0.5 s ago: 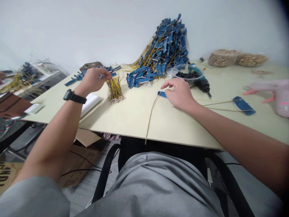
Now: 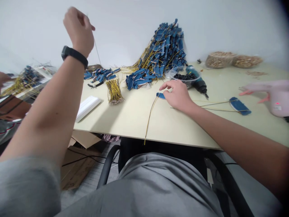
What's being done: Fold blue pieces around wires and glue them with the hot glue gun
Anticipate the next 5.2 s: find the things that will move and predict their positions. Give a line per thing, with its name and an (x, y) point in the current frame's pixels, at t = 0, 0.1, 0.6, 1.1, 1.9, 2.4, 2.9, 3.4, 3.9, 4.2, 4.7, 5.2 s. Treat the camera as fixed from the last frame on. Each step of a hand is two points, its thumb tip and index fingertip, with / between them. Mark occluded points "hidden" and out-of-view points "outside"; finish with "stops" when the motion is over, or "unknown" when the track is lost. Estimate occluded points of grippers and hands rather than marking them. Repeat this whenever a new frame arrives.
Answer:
yellow and black wire pair: (96, 48) (90, 56) (125, 88) (156, 116) (152, 120) (152, 119) (166, 117) (165, 117) (174, 120) (170, 118) (165, 118) (159, 118)
blue piece with attached wire: (161, 96) (161, 96) (161, 96) (161, 96) (161, 96) (161, 96) (161, 96) (161, 96) (161, 96) (161, 96) (167, 96) (166, 96)
left hand: (112, 31)/(113, 41) (114, 17)/(115, 34) (158, 36)/(156, 55) (167, 89)/(164, 91) (166, 93)/(166, 97) (166, 94)/(165, 99) (166, 101)/(165, 99) (169, 109)/(165, 100) (171, 107)/(162, 106) (153, 91)/(152, 92) (154, 94)/(155, 96) (155, 93)/(156, 95)
right hand: (167, 93)/(160, 93) (166, 94)/(160, 93) (169, 84)/(164, 84) (166, 84)/(167, 87) (163, 90)/(168, 92) (163, 93)/(167, 94) (161, 94)/(168, 95) (167, 92)/(170, 92) (170, 88)/(172, 90) (169, 89)/(171, 92) (167, 90)/(171, 93) (166, 90)/(171, 93)

